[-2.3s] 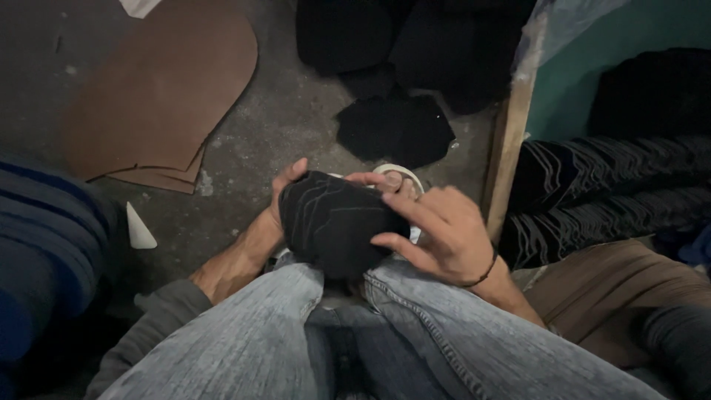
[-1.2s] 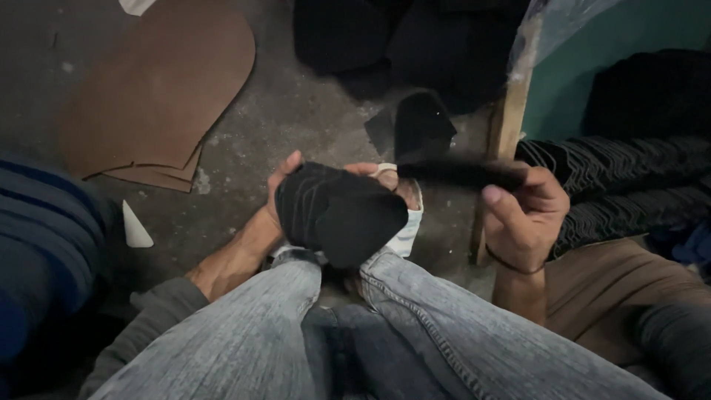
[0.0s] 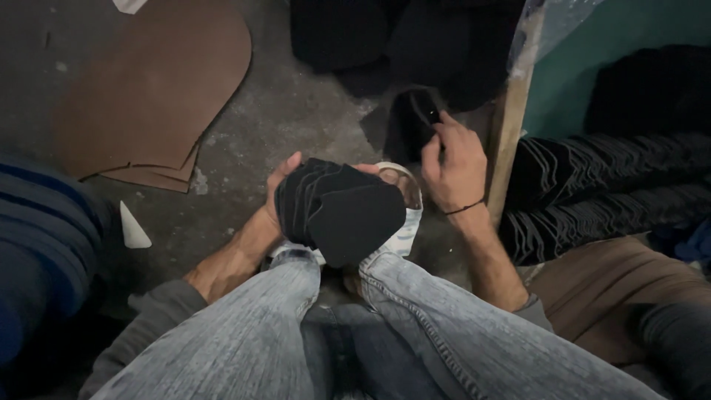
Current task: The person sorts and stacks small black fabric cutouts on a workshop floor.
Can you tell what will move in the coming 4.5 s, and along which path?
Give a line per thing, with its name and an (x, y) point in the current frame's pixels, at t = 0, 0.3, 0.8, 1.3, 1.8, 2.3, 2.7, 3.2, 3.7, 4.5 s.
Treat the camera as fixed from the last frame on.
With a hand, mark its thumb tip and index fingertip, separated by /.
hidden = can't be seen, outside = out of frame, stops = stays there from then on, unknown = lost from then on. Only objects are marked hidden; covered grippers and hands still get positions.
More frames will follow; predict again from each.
thick stack of black fabric cutouts: (336, 209) (339, 208) (340, 210) (335, 204) (337, 213) (336, 215) (338, 215) (338, 215) (337, 208) (397, 179)
black fabric cutout: (413, 126) (413, 126) (468, 133) (432, 201) (343, 236) hidden hidden hidden hidden hidden
black fabric cutout: hidden hidden (414, 124) (414, 124) (414, 124) (412, 125) (414, 121) (412, 137) (496, 162) hidden
left hand: (294, 149)/(370, 170) (296, 148)/(376, 173) (300, 151)/(340, 174) (297, 144)/(379, 166) (293, 145)/(370, 165) (295, 147)/(347, 172) (294, 150)/(326, 173) (294, 147)/(372, 170) (290, 141)/(369, 162) (325, 181)/(331, 72)
right hand: (429, 143)/(434, 124) (394, 147)/(423, 121) (492, 141)/(514, 104) (470, 196)/(493, 164) (387, 232)/(406, 206) (413, 148)/(444, 108) (414, 137)/(441, 90) (429, 143)/(436, 116) (471, 190)/(513, 163) (407, 229)/(428, 134)

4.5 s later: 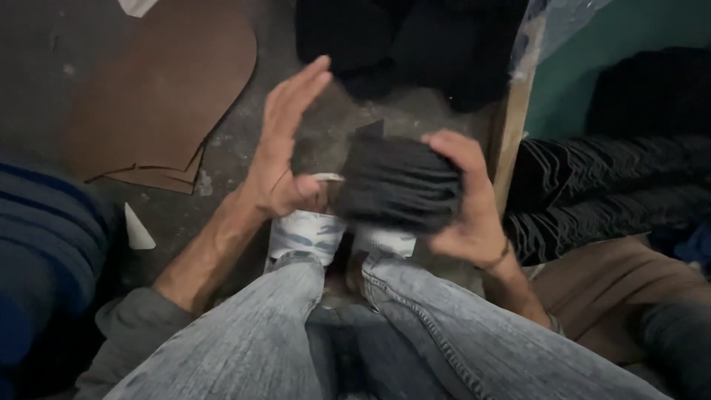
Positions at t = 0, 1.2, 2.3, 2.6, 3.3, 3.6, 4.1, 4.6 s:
thick stack of black fabric cutouts: (400, 186) (366, 154) (374, 143) (386, 154) (585, 99) stops
loose pile of black fabric cutouts: (409, 44) (409, 44) (409, 44) (409, 44) (409, 44) (409, 44) (409, 44) (378, 81)
clear plastic sheet: (544, 24) (544, 24) (544, 24) (544, 24) (544, 24) (544, 24) (544, 24) (515, 6)
left hand: (332, 191)/(337, 84) (350, 185)/(349, 108) (346, 178)/(357, 101) (356, 182)/(360, 114) (370, 210)/(382, 173) (370, 208)/(380, 172) (366, 212)/(377, 174) (362, 200)/(360, 154)
right hand: (412, 236)/(432, 144) (366, 180)/(406, 116) (374, 185)/(414, 112) (406, 180)/(439, 114) (575, 107)/(702, 82) (568, 113)/(699, 80) (518, 97)/(577, 29) (389, 114)/(425, 39)

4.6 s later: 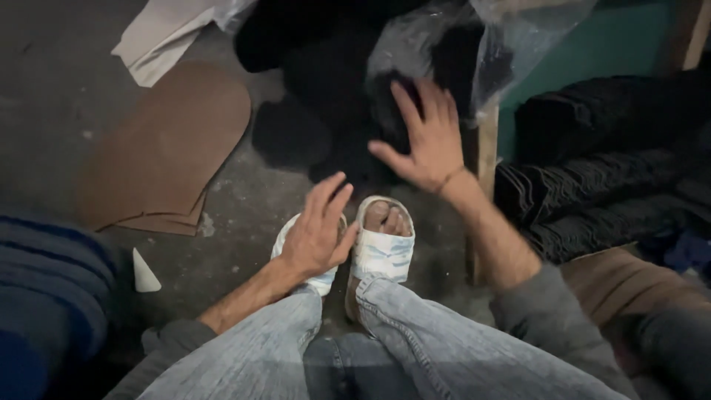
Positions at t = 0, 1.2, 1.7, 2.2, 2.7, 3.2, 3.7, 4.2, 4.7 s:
loose pile of black fabric cutouts: (361, 122) (393, 146) (380, 147) (400, 147) stops
clear plastic sheet: (472, 53) (469, 102) stops
small stack of black fabric cutouts: hidden hidden hidden (424, 182) (386, 186) (398, 189) (344, 217) (340, 218) (354, 233)
black fabric cutout: hidden hidden hidden hidden hidden hidden (393, 213) (446, 196) (357, 239)
left hand: (355, 227)/(350, 186) (357, 217)/(334, 178) (365, 235)/(365, 215) (365, 228)/(364, 211) (359, 220)/(358, 203) (366, 233)/(355, 190) (332, 221)/(366, 196) (318, 214)/(357, 196) (353, 241)/(373, 236)
right hand: (374, 148)/(399, 84) (383, 206)/(396, 151) (338, 131)/(361, 49) (430, 204)/(439, 180) (390, 210)/(400, 182) (437, 208)/(445, 188) (415, 215)/(423, 191) (476, 203)/(488, 180) (387, 223)/(387, 209)

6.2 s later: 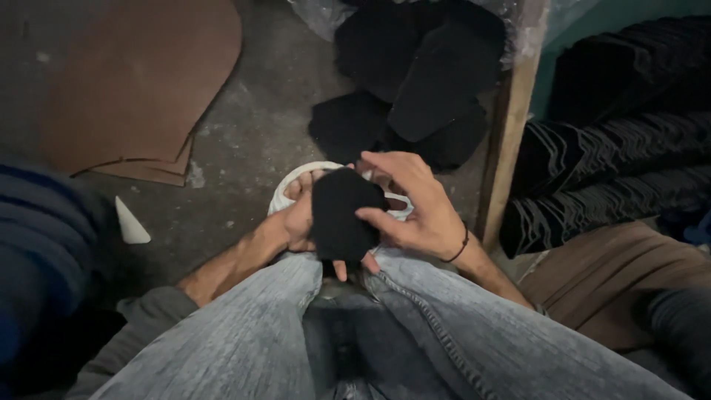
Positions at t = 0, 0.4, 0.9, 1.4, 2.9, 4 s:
small stack of black fabric cutouts: (345, 213) (368, 197) (354, 198) (355, 188) (334, 184) (342, 217)
black fabric cutout: (348, 126) (348, 126) (348, 126) (348, 126) (348, 126) (372, 154)
left hand: (331, 168)/(389, 207) (317, 152)/(388, 185) (334, 193)/(351, 173) (331, 195)/(352, 181) (313, 192)/(358, 127) (331, 227)/(380, 190)
right hand: (364, 215)/(366, 156) (397, 194)/(400, 175) (364, 226)/(373, 148) (342, 229)/(385, 145) (349, 242)/(353, 207) (391, 163)/(384, 138)

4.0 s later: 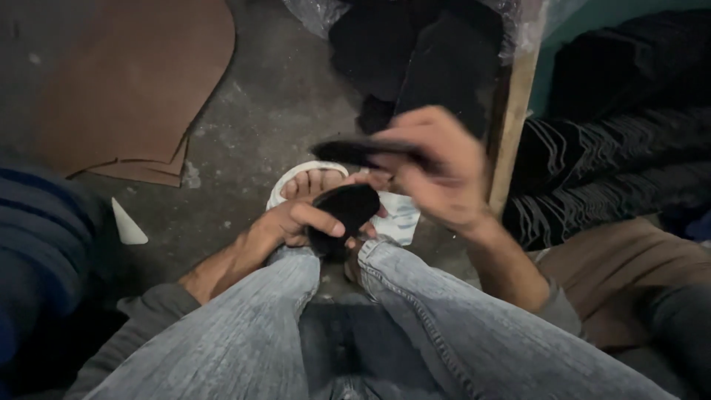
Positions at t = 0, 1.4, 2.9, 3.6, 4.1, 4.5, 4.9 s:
loose pile of black fabric cutouts: (416, 69) (416, 69) (408, 71) (401, 79) stops
small stack of black fabric cutouts: (342, 216) (343, 205) (333, 207) stops
black fabric cutout: hidden hidden hidden (410, 130) (474, 132) (584, 134) (429, 166)
left hand: (331, 226)/(380, 189) (327, 198)/(367, 168) (317, 185)/(376, 169) (320, 181)/(377, 160) (317, 183)/(374, 155) (319, 181)/(375, 155) (313, 176)/(373, 155)
right hand: (391, 161)/(384, 136) (387, 159)/(398, 119) (415, 118)/(441, 50) (403, 165)/(422, 101) (512, 126)/(551, 100) (622, 148)/(696, 130) (480, 169)/(500, 122)

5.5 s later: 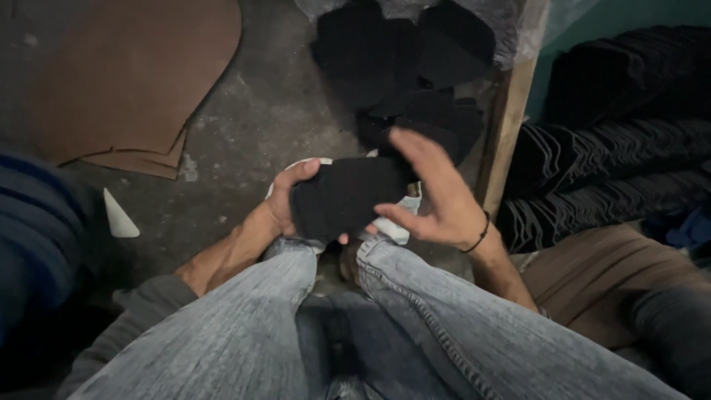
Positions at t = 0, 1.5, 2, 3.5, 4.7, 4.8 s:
black fabric cutout: hidden hidden hidden (437, 133) (419, 154) (401, 157)
left hand: (312, 158)/(373, 174) (310, 153)/(375, 158) (310, 150)/(379, 167) (324, 170)/(372, 170) (313, 176)/(381, 167) (309, 174)/(379, 168)
right hand: (385, 205)/(403, 129) (403, 203)/(395, 195) (388, 181)/(385, 150) (364, 192)/(367, 166) (413, 190)/(428, 147) (403, 195)/(406, 166)

